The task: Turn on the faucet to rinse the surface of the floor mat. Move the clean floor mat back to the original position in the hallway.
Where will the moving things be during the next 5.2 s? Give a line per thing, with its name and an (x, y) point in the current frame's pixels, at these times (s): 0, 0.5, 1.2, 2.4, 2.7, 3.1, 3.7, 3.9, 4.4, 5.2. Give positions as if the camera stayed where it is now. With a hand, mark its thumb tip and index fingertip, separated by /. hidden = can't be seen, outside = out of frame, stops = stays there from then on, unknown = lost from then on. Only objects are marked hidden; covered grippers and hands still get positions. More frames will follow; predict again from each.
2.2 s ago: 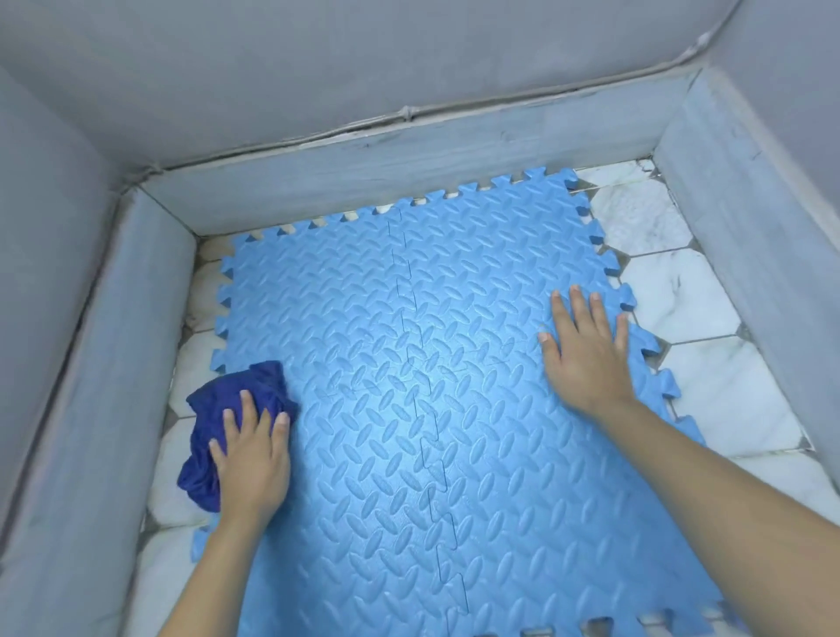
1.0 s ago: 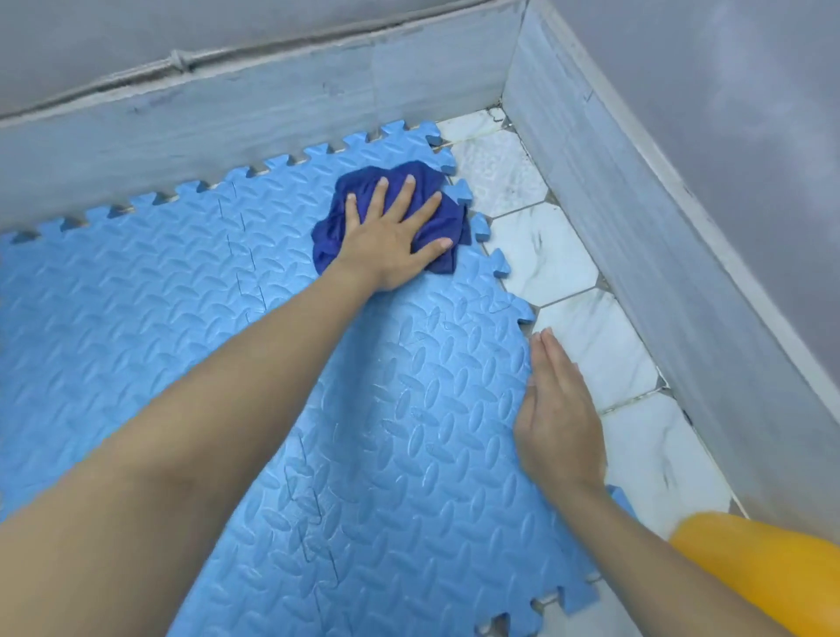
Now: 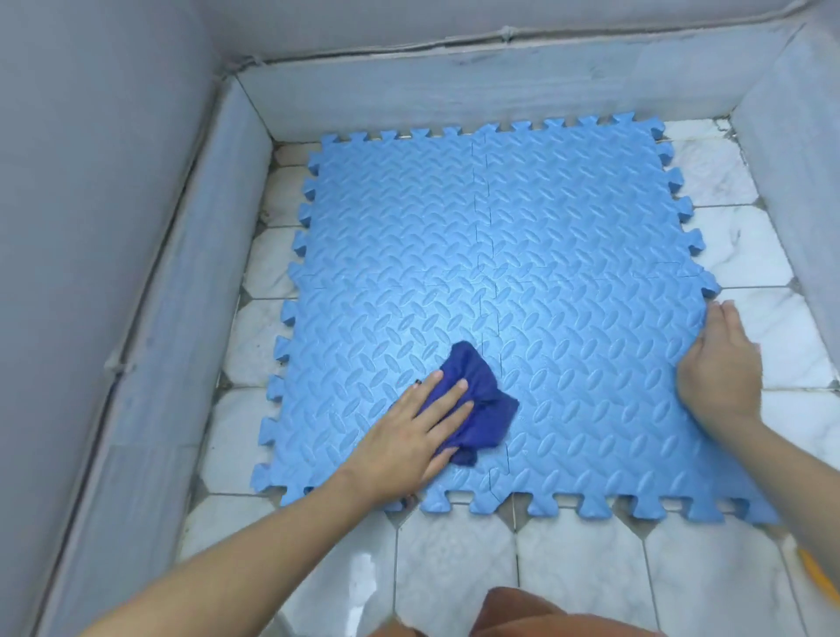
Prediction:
blue foam floor mat: (486, 282) (486, 282) (486, 282) (486, 282) (486, 282) (486, 282) (486, 282) (486, 282) (486, 282) (519, 157)
dark blue cloth: (470, 405) (423, 389) (554, 365) (567, 411) (587, 417) (729, 575) (727, 571) (727, 571) (727, 571) hidden
left hand: (452, 442)/(459, 400) (452, 428)/(441, 394) (599, 405)/(606, 366) (614, 472)/(632, 432) (641, 474)/(674, 440) outside (615, 313)/(586, 238) (502, 193)/(464, 131) (326, 226)/(290, 192) (290, 54)/(225, 86)
right hand: (706, 346)/(711, 318) (673, 394)/(698, 352) (710, 432)/(705, 378) (712, 442)/(702, 396) (720, 524)/(730, 485) outside (740, 404)/(792, 337) (746, 247)/(798, 186) (582, 266)/(648, 231) outside

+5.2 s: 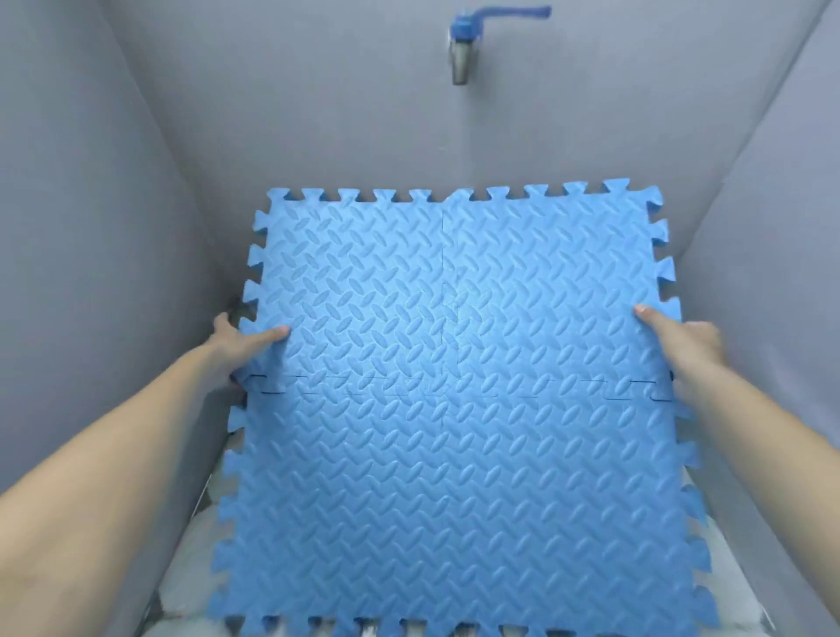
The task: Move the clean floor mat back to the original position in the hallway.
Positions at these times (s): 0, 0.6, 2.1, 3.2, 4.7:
blue foam floor mat: (455, 394) (454, 315) (458, 324) (429, 337) (421, 361)
left hand: (289, 321)/(236, 325) (289, 233)/(272, 243) (312, 229)/(295, 233) (274, 239)/(258, 252) (274, 256)/(248, 272)
right hand: (636, 301)/(656, 326) (576, 86)/(636, 42) (639, 269)/(688, 262) (427, 575)/(391, 548) (377, 464)/(342, 425)

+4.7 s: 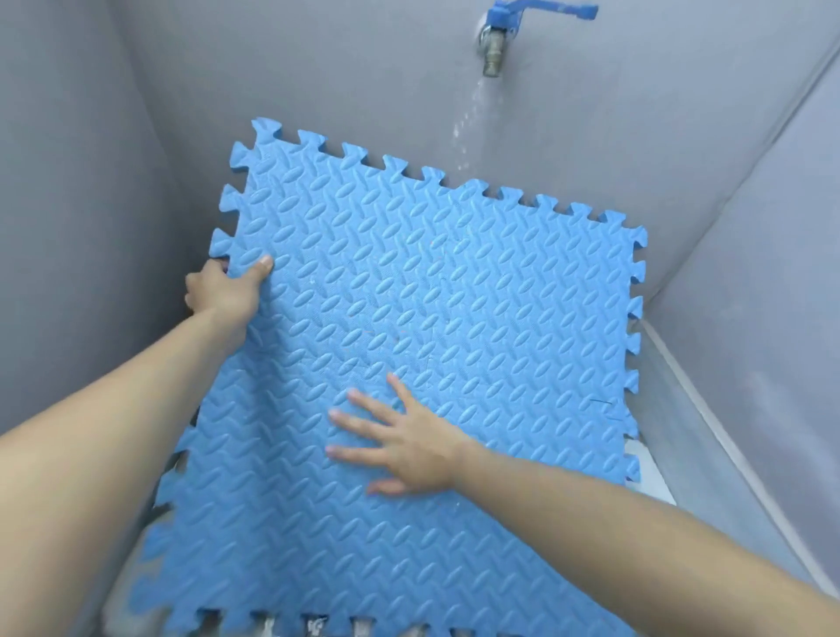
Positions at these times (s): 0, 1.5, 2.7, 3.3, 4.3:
blue foam floor mat: (420, 374) (414, 399) (485, 208) hidden hidden
left hand: (269, 249)/(235, 263) (263, 251)/(230, 267) outside unknown
right hand: (368, 483)/(331, 439) (591, 388)/(608, 392) outside unknown

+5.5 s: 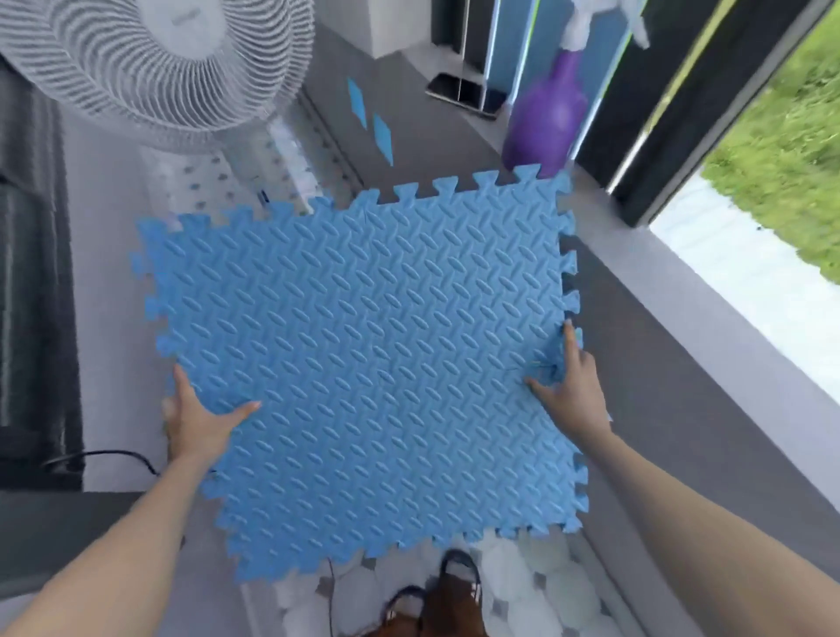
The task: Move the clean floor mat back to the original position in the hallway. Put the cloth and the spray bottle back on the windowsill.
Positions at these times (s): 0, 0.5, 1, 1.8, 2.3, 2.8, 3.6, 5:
blue foam floor mat: (381, 374) (377, 429) (401, 456) (421, 472) (421, 472) (421, 472) (421, 472) hidden
left hand: (261, 403)/(174, 359) (308, 459)/(260, 438) (339, 481)/(309, 458) (376, 440)/(364, 423) (486, 439)/(478, 394) outside outside outside
right hand: (525, 378)/(572, 320) (457, 406)/(472, 370) (459, 427)/(472, 398) (491, 452)/(505, 432) outside/(741, 630) outside outside outside

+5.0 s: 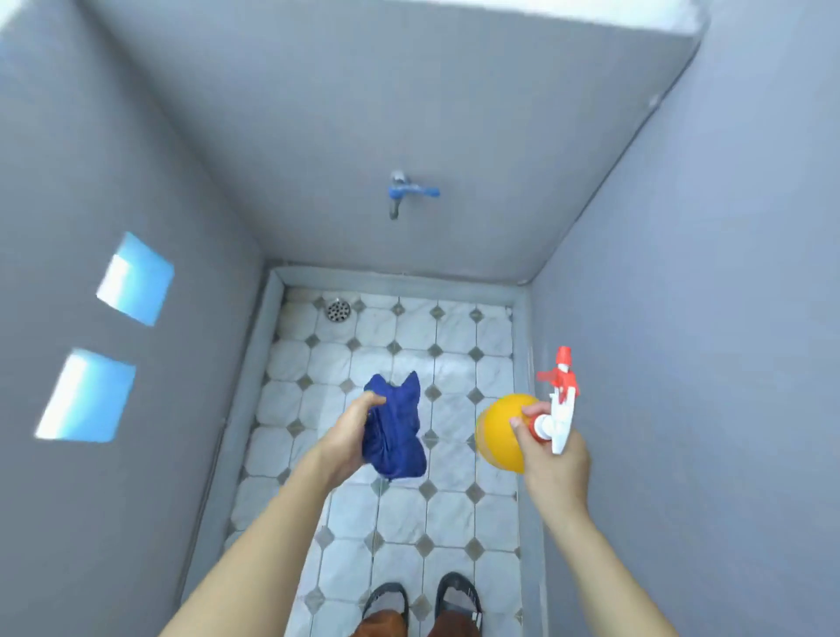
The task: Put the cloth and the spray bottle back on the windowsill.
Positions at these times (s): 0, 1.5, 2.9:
dark blue cloth: (394, 427) outside outside
yellow spray bottle with red nozzle: (514, 429) outside outside
left hand: (391, 405)/(405, 414) outside outside
right hand: (516, 422)/(524, 419) outside outside

